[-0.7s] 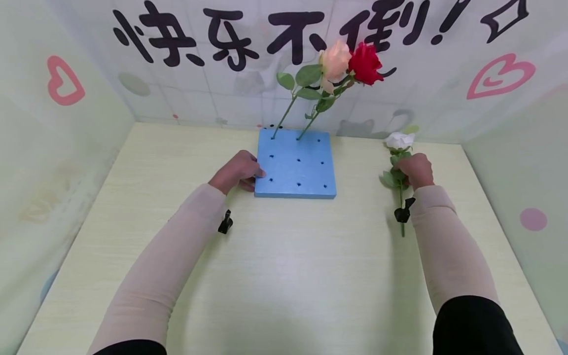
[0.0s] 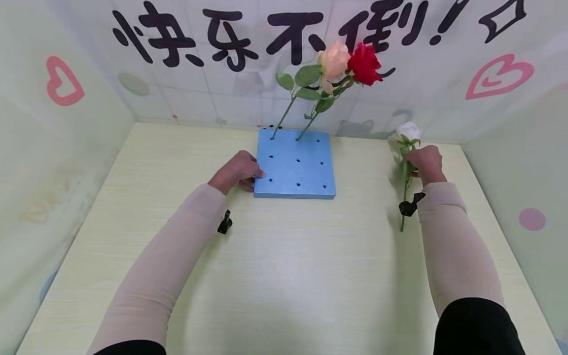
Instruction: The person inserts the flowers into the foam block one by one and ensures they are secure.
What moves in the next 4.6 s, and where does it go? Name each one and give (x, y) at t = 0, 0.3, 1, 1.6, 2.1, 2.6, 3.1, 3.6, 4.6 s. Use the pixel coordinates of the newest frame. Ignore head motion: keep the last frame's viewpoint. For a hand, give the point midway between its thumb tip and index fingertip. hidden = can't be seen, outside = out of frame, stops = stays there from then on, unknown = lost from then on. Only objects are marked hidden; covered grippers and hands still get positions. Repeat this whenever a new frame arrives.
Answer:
white rose with leafy stem: (406, 169) (410, 163) (417, 144) (415, 126) (408, 108) (393, 92) (374, 93) (362, 99) (355, 102)
right hand: (399, 160) (400, 155) (404, 130) (405, 113) (400, 95) (387, 79) (368, 79) (356, 85) (348, 93)

